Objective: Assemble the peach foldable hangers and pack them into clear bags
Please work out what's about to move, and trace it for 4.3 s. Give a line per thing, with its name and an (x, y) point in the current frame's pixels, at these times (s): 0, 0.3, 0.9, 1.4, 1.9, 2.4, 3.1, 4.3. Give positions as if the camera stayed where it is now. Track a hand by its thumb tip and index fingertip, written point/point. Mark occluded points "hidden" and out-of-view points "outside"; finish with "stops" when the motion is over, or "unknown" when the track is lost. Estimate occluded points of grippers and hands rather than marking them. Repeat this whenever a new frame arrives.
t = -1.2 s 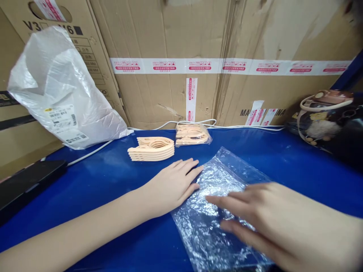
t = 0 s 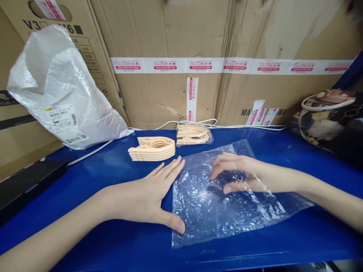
clear plastic bag: (227, 193) (222, 197) (218, 196) (216, 195) (206, 208) (206, 208) (206, 208) (207, 203)
peach foldable hanger: (156, 142) (156, 142) (156, 142) (156, 143) (188, 152) (199, 168) (214, 174) (200, 176)
left hand: (181, 228)/(184, 161) (180, 225)/(183, 158) (176, 212)/(181, 143) (149, 154)/(151, 131) (183, 170)/(182, 133) (199, 196)/(197, 142) (210, 207)/(206, 147) (211, 235)/(218, 182)
right hand: (226, 193)/(212, 182) (226, 219)/(198, 172) (256, 212)/(218, 170) (241, 201)/(219, 161) (228, 152)/(220, 141) (222, 165)/(211, 147) (222, 196)/(207, 150) (222, 179)/(211, 156)

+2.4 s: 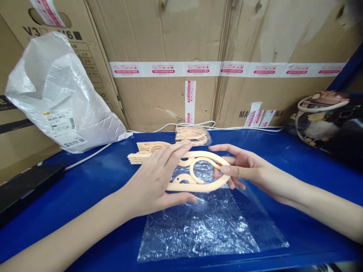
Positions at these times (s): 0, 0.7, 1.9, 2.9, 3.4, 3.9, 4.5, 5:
clear plastic bag: (204, 213) (204, 213) (205, 206) (208, 198) (209, 201) (210, 203) stops
peach foldable hanger: (197, 172) (211, 178) (198, 179) (194, 174) stops
peach foldable hanger: (152, 147) (152, 147) (152, 147) (152, 147) (152, 147) (152, 147) (157, 150) (211, 187)
left hand: (197, 200)/(195, 146) (208, 211)/(204, 151) (209, 240)/(217, 185) (195, 220)/(207, 205) (199, 223)/(208, 213) (167, 164)/(167, 136) (154, 160)/(156, 137) (211, 205)/(216, 162)
right hand: (220, 168)/(209, 150) (220, 199)/(205, 153) (220, 182)/(209, 159) (214, 186)/(203, 157) (222, 185)/(208, 156) (233, 187)/(215, 161) (229, 160)/(220, 144) (220, 219)/(200, 166)

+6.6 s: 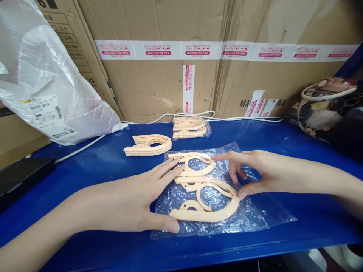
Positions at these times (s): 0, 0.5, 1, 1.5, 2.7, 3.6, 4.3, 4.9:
clear plastic bag: (211, 193) (211, 192) (211, 194) (211, 194) (211, 194) (212, 197) (217, 199) (216, 197)
peach foldable hanger: (206, 199) (197, 198) (202, 211) stops
peach foldable hanger: (150, 141) (150, 141) (152, 141) (167, 143) (215, 172) (255, 160) (203, 166) (195, 167)
left hand: (174, 227)/(180, 163) (177, 215)/(188, 163) (148, 154)/(148, 126) (165, 157)/(166, 129) (206, 194)/(203, 149) (194, 178)/(189, 145) (167, 158)/(173, 162) (167, 158)/(173, 161)
right hand: (239, 196)/(211, 158) (230, 184)/(212, 157) (230, 161)/(219, 143) (225, 158)/(217, 141) (223, 202)/(205, 150) (265, 175)/(232, 143) (227, 175)/(213, 143) (212, 179)/(204, 145)

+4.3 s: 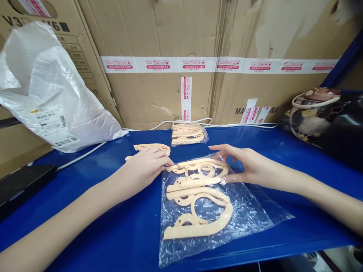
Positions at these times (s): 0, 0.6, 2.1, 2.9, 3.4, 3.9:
peach foldable hanger: (199, 172) (191, 173) stops
peach foldable hanger: (151, 148) (151, 148) (152, 142) (199, 165) (213, 177) (223, 166)
left hand: (166, 164)/(172, 168) (166, 165)/(172, 168) (147, 149)/(147, 130) (185, 181)/(189, 143) (204, 199)/(199, 154) (190, 214)/(187, 146)
right hand: (222, 180)/(209, 149) (208, 184)/(200, 151) (228, 154)/(218, 142) (218, 164)/(211, 161) (211, 206)/(201, 154) (225, 193)/(211, 147)

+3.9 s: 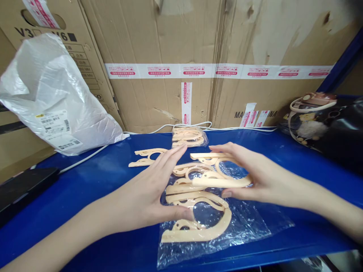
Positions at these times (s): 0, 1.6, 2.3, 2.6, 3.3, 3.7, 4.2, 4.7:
peach foldable hanger: (222, 170) (229, 206) (205, 214) (200, 215) stops
peach foldable hanger: (149, 156) (149, 156) (149, 156) (149, 156) (149, 156) (151, 154) (198, 172) (252, 143)
left hand: (190, 217)/(188, 150) (164, 240)/(189, 182) (163, 245)/(190, 181) (162, 242)/(190, 183) (154, 170)/(160, 140) (150, 163)/(150, 143) (191, 189)/(195, 145) (201, 209)/(188, 145)
right hand: (225, 197)/(211, 151) (256, 225)/(217, 181) (241, 220)/(205, 171) (237, 213)/(205, 175) (239, 206)/(209, 167) (231, 163)/(220, 144) (218, 202)/(205, 156) (254, 159)/(243, 127)

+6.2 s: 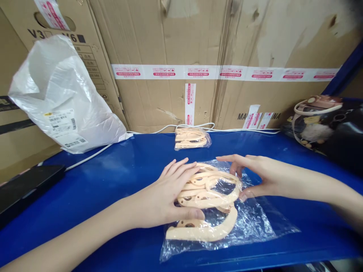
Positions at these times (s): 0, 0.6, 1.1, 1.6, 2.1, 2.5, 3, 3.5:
clear plastic bag: (217, 209) (216, 207) (219, 204) (206, 189) (205, 197) (205, 191) (218, 172) (194, 129)
peach foldable hanger: (210, 190) (201, 187) hidden hidden hidden hidden hidden hidden
left hand: (203, 220)/(203, 167) (205, 215)/(205, 168) (233, 202)/(230, 190) (285, 251)/(323, 245) (228, 234)/(225, 228) (233, 230)/(229, 236) (237, 227)/(234, 215) (189, 125)/(190, 127)
right hand: (241, 199)/(217, 159) (230, 187)/(210, 163) (229, 162)/(220, 149) (224, 166)/(213, 148) (217, 170)/(205, 167) (226, 166)/(229, 178) (225, 155)/(217, 142) (199, 124)/(198, 119)

